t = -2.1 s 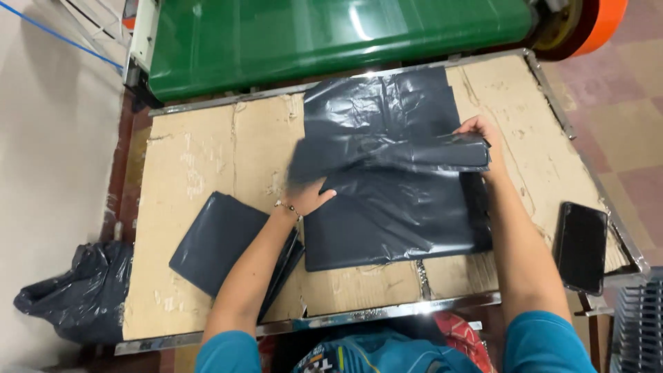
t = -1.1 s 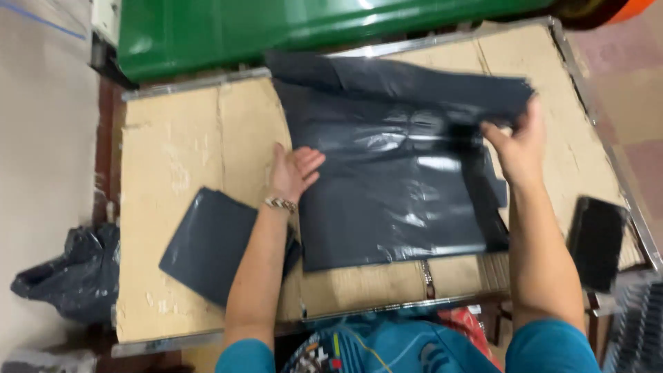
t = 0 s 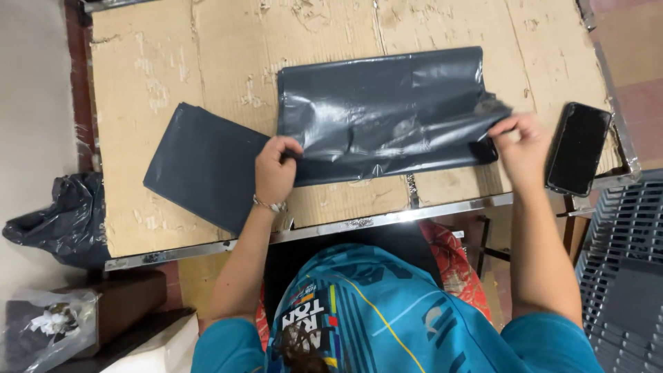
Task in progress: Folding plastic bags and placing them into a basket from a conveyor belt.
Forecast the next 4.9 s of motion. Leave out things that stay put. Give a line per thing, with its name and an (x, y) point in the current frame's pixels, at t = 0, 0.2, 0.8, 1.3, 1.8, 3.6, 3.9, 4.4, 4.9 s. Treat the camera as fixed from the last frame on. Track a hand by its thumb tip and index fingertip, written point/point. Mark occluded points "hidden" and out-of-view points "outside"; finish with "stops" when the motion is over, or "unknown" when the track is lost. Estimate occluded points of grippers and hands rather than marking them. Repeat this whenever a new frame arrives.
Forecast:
dark gray plastic bag: (385, 116) (388, 116) (435, 132) (467, 116) (261, 146) (498, 132) outside outside outside
left hand: (288, 162)/(300, 155) (309, 179)/(305, 177) (414, 148)/(411, 148) (421, 86)/(400, 78) (199, 141)/(174, 123) (342, 146)/(334, 111) (345, 114)/(349, 104) (320, 103)/(318, 97) (335, 116)/(335, 112)
right hand: (493, 134)/(492, 132) (481, 164)/(474, 166) (436, 195)/(430, 191) (487, 148)/(476, 149) (313, 154)/(327, 130) (532, 190)/(535, 184) outside outside (641, 330)/outside

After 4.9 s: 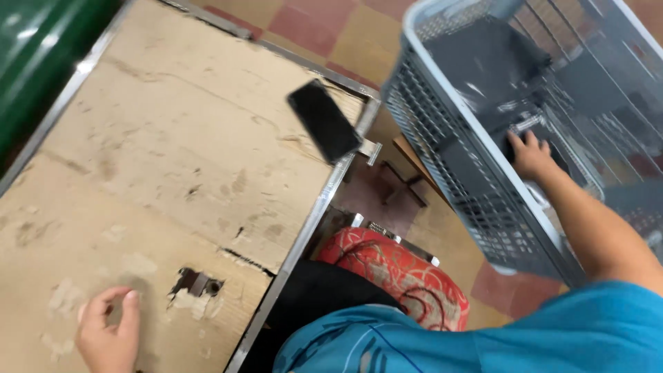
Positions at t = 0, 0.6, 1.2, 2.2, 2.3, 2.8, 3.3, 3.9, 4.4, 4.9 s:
dark gray plastic bag: hidden hidden outside (74, 120) (84, 125) stops
left hand: (130, 295)/(126, 291) (99, 317)/(97, 314) outside outside outside outside outside outside outside outside
right hand: (503, 162)/(509, 131) (374, 88)/(376, 76) (55, 165)/(57, 158) (187, 265)/(188, 263) (178, 330)/(169, 320) outside (84, 305)/(94, 263) (125, 296)/(102, 277) outside outside

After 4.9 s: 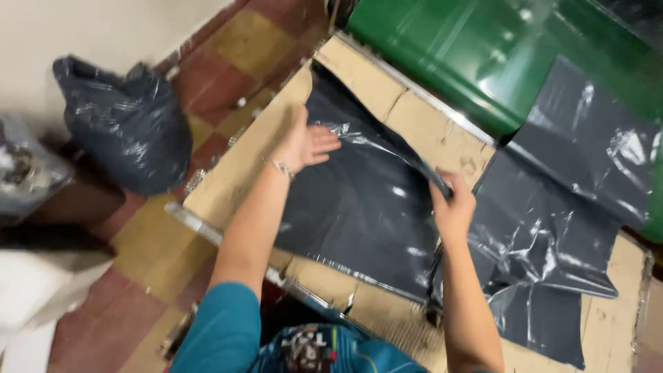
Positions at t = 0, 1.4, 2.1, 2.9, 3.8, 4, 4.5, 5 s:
dark gray plastic bag: (357, 197) (349, 231) (362, 243) (327, 218) stops
dark gray plastic bag: (559, 207) (559, 207) (559, 207) (533, 252) outside (487, 287) (452, 250) (460, 258)
left hand: (301, 106)/(328, 131) (275, 252)/(274, 241) (312, 208)/(300, 207) (468, 287)/(474, 288) outside (515, 178)/(503, 168) (449, 183)/(437, 179) (475, 285)/(493, 266)
right hand: (432, 186)/(439, 180) (312, 267)/(325, 230) (400, 301)/(387, 291) (567, 335)/(597, 352) outside outside/(661, 372) (566, 262)/(575, 268) (565, 244)/(577, 250)

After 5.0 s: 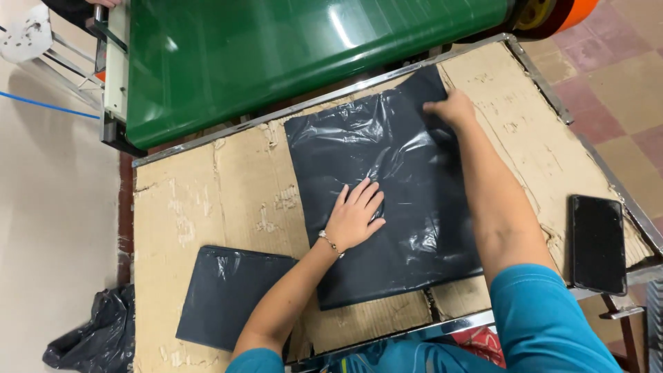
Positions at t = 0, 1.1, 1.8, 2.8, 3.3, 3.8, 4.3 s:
dark gray plastic bag: (385, 192) (407, 228) (472, 217) (370, 261) (245, 291) (247, 291) (288, 320)
left hand: (381, 218)/(379, 190) (362, 302)/(349, 286) (403, 178)/(399, 201) (315, 300)/(288, 291) (199, 293)/(183, 298) (224, 276)/(198, 268) (261, 309)/(255, 296)
right hand: (421, 109)/(440, 99) (471, 271)/(456, 246) (499, 267)/(488, 264) (394, 260)/(401, 247) (283, 294)/(288, 273) outside/(243, 346) (303, 328)/(310, 271)

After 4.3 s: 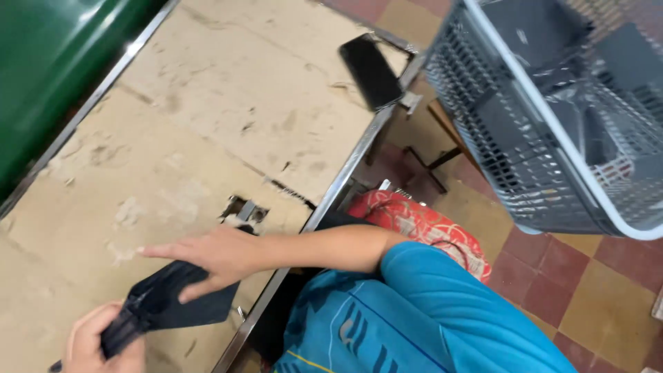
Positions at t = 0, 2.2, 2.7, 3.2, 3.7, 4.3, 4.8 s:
left hand: (135, 313)/(119, 308) (178, 233)/(171, 233) (174, 237)/(168, 238) (166, 240)/(165, 244) (162, 246)/(163, 252) (166, 248)/(169, 253) (104, 223)/(105, 221)

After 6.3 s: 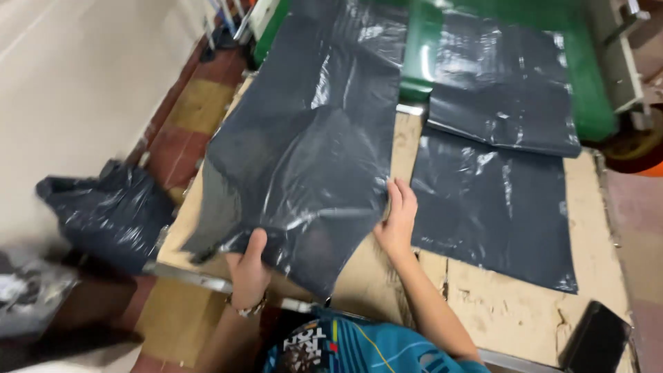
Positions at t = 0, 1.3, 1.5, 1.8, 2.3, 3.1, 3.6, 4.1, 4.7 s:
dark gray plastic bag: (306, 155) (330, 156) (332, 157) (327, 150) (325, 165) (322, 182) (322, 216) (325, 216) (326, 220)
left hand: (260, 234)/(245, 218) (261, 197)/(245, 201) (256, 191)/(246, 192) (247, 187)/(240, 191) (243, 232)/(237, 229) (336, 184)/(332, 168) (232, 148)/(262, 155) (310, 177)/(293, 153) (271, 267)/(267, 244)
right hand: (370, 214)/(387, 191) (391, 191)/(401, 190) (395, 154)/(400, 151) (393, 148)/(405, 141) (402, 239)/(415, 216) (380, 125)/(391, 116) (378, 232)/(380, 227) (352, 191)/(350, 180) (319, 253)/(336, 211)

